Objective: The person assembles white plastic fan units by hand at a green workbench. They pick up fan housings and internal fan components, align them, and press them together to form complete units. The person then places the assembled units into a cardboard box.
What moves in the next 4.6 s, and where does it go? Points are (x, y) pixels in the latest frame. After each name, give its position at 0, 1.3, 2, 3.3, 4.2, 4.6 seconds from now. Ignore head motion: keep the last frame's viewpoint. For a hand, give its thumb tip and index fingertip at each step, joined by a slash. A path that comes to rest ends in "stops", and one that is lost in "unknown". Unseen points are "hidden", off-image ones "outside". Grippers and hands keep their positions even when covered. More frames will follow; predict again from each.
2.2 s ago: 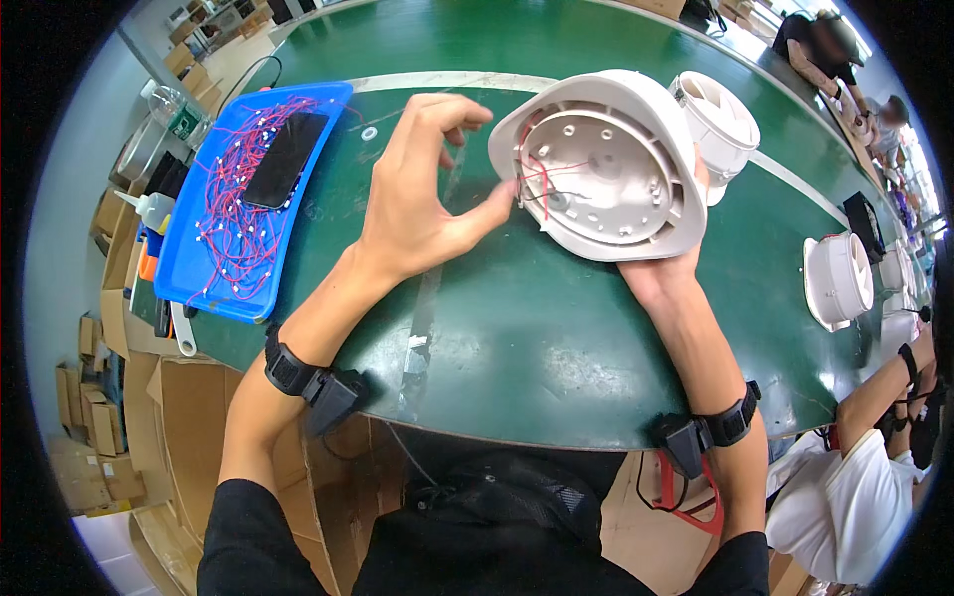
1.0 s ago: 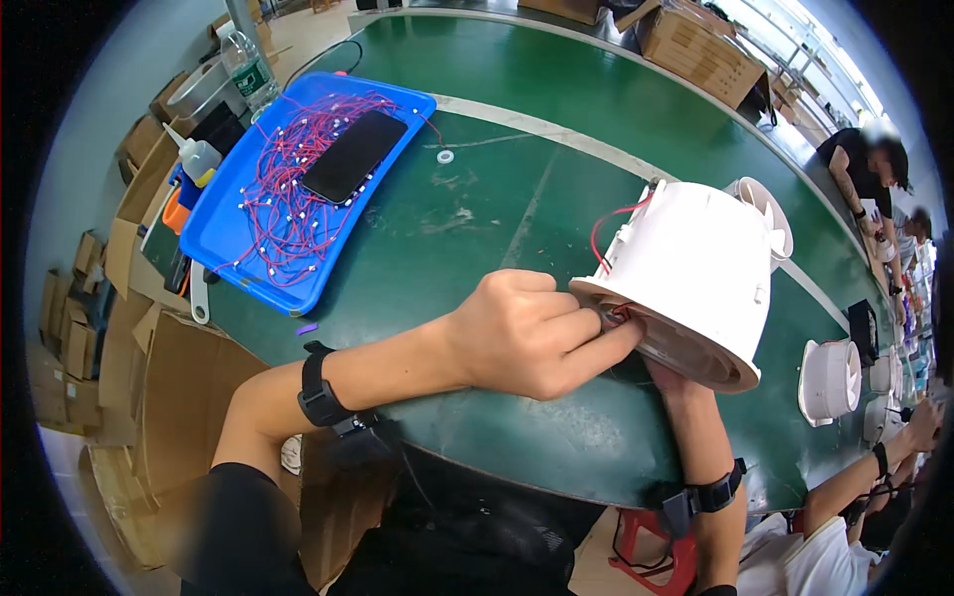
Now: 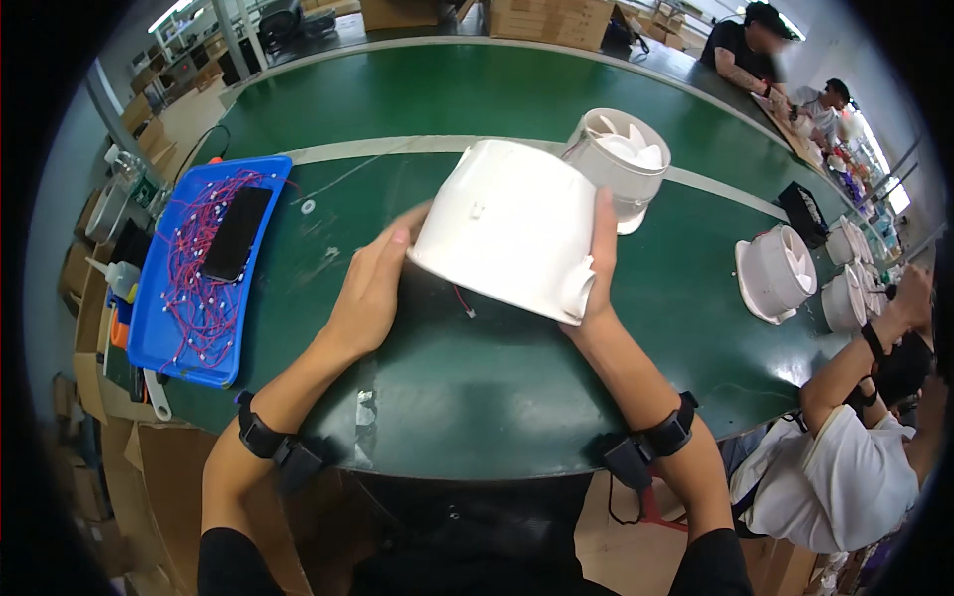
white plastic fan unit: (507, 231) (469, 269) (461, 276) stops
left hand: (398, 230)/(429, 221) (439, 316)/(387, 194) (404, 286)/(406, 205) (430, 291)/(409, 203) (432, 292)/(423, 207) (436, 295)/(429, 212)
right hand: (607, 189)/(532, 174) (470, 316)/(509, 205) (462, 310)/(499, 202) (470, 315)/(497, 204) (475, 311)/(503, 197) (476, 312)/(506, 198)

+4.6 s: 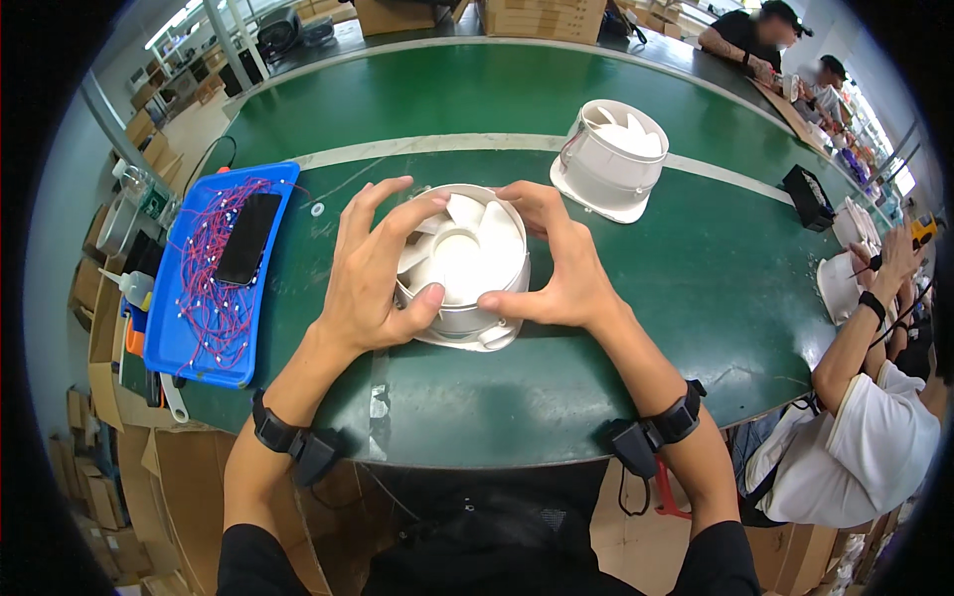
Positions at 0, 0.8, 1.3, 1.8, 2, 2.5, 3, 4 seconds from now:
white plastic fan unit: (462, 265) (468, 264) (480, 225) (458, 220) (436, 191) (491, 185) (481, 209) (594, 284)
left hand: (444, 287)/(433, 207) (431, 305)/(398, 167) (341, 229)/(402, 217) (360, 202)/(427, 192) (342, 196)/(412, 178) (448, 271)/(361, 162) (426, 273)/(417, 190) (587, 303)/(600, 174)
right hand: (483, 303)/(508, 191) (473, 318)/(483, 231) (539, 184)/(492, 197) (555, 187)/(511, 184) (575, 185)/(529, 157) (593, 216)/(577, 152) (522, 276)/(566, 133) (609, 264)/(616, 223)

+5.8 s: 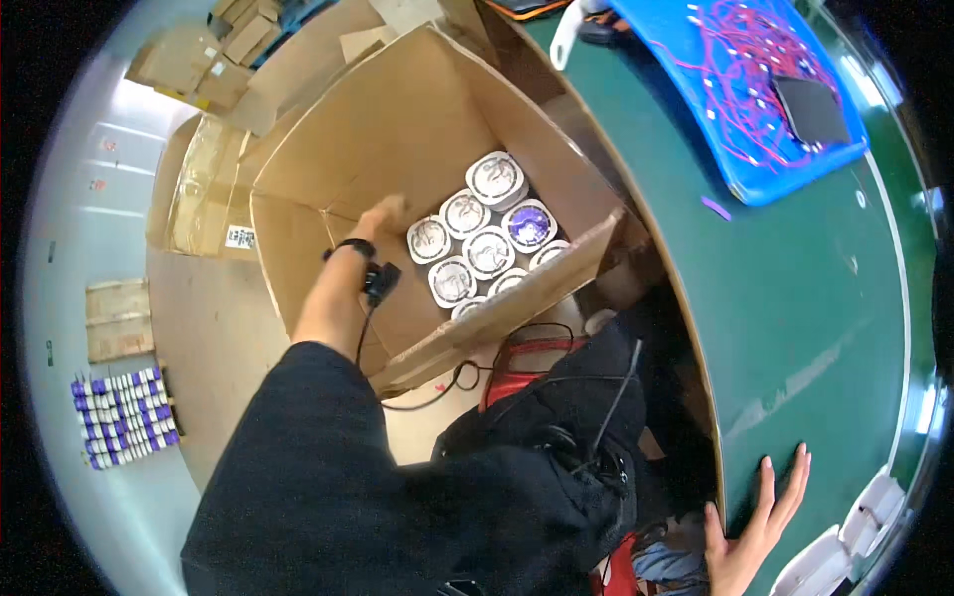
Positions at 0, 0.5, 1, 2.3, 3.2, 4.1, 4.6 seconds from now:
white plastic fan unit: (496, 180) (502, 177) (505, 177) (866, 364) stops
white plastic fan unit: (468, 308) (468, 308) (468, 308) (468, 308) (488, 330) (453, 229) (733, 550)
left hand: (419, 220)/(411, 217) (510, 216)/(514, 196) (512, 190)/(507, 183) (644, 197)/(653, 188) (489, 312)/(492, 301) (399, 170)/(426, 151) (700, 481)/(817, 491)
right hand: (719, 500)/(771, 455) (705, 443)/(773, 389) (723, 456)/(774, 395) (812, 465)/(811, 459) (809, 475)/(825, 463) (746, 450)/(774, 443) outside/(772, 538)

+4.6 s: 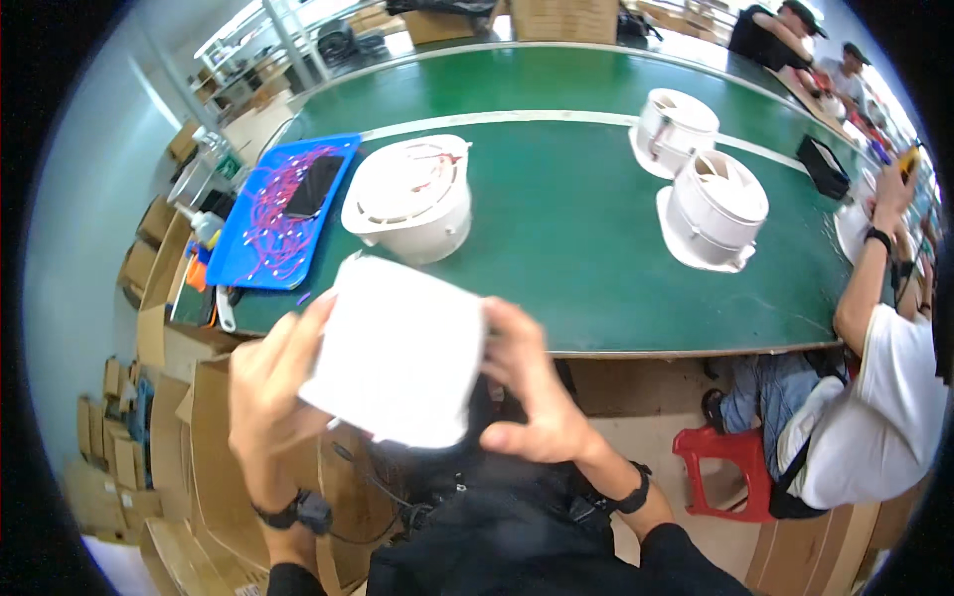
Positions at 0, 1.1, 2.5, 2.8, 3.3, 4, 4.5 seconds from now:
white plastic fan unit: (411, 197) (410, 150) (407, 116) stops
white plastic fan unit: (398, 350) (487, 155) (511, 141) (507, 138) (494, 136) (504, 140) (497, 132)
left hand: (349, 370)/(325, 288) (416, 180)/(424, 163) (513, 168)/(475, 112) (523, 178)/(491, 103) (477, 136)/(468, 99) (471, 130)/(474, 104) (470, 115)/(469, 108)
right hand: (479, 435)/(490, 298) (541, 214)/(561, 182) (568, 157)/(583, 116) (543, 137)/(562, 98) (520, 141)/(551, 86) (543, 120)/(547, 108) (520, 157)/(551, 93)

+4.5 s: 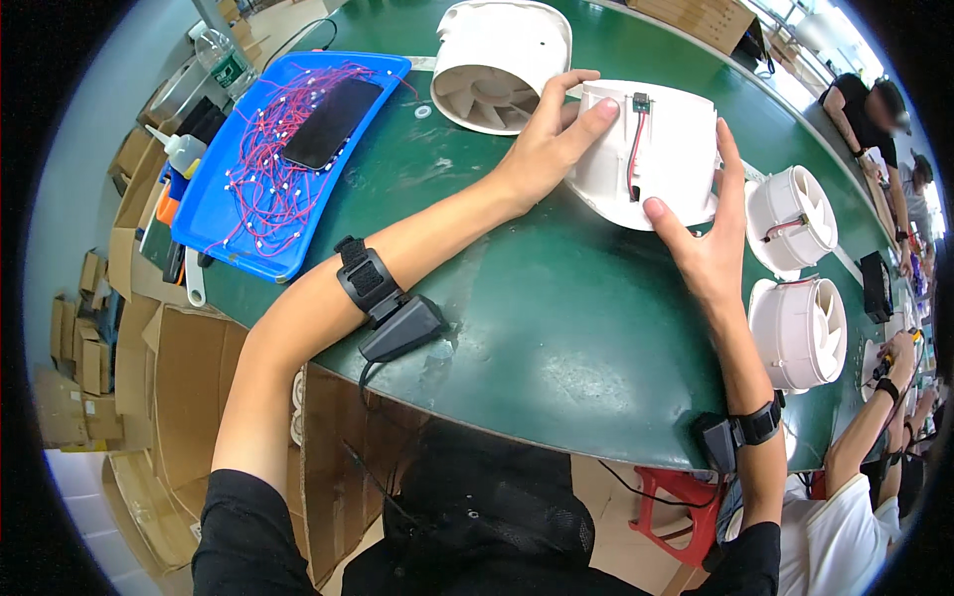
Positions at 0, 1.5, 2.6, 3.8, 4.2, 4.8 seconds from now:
white plastic fan unit: (644, 153) (639, 194) (653, 241) (653, 178) (642, 186) (645, 182)
left hand: (613, 109)/(592, 81) (586, 278)/(606, 96) (584, 166)/(583, 173) (624, 221)/(599, 98) (634, 251)/(581, 98) (626, 242)/(588, 94)
right hand: (653, 196)/(718, 128) (637, 281)/(721, 152) (733, 213)/(665, 174) (707, 186)/(710, 142) (667, 201)/(717, 142) (680, 197)/(723, 139)

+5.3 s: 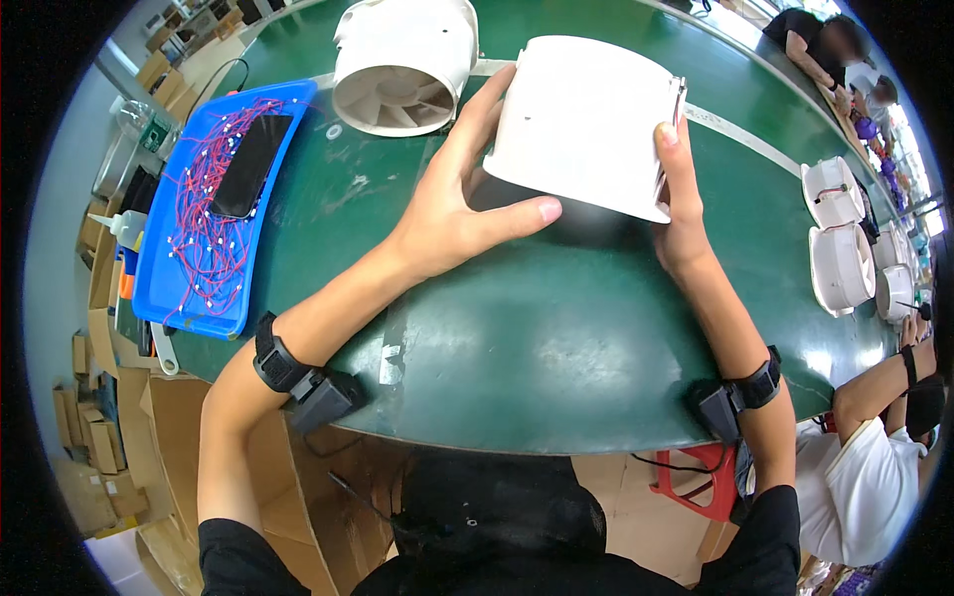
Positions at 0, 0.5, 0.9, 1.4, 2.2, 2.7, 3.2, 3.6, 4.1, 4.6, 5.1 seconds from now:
white plastic fan unit: (586, 128) (598, 120) (573, 153) (575, 145) (625, 155) (640, 195) (620, 164) (616, 169) (593, 125) (570, 210) (580, 145)
left hand: (555, 215)/(513, 78) (543, 183)/(496, 69) (507, 149)/(514, 110) (517, 149)/(509, 105) (540, 180)/(514, 84) (564, 232)/(529, 107) (544, 193)/(515, 105) (534, 198)/(511, 96) (551, 184)/(522, 104) (525, 242)/(540, 125) (500, 149)/(514, 103)
right hand: (661, 124)/(639, 98) (693, 124)/(630, 107) (659, 144)/(610, 113) (658, 130)/(611, 108) (698, 124)/(624, 112) (693, 143)/(649, 119) (690, 111)/(619, 106) (697, 124)/(626, 105) (699, 122)/(639, 102) (671, 129)/(606, 100) (613, 177)/(610, 128)

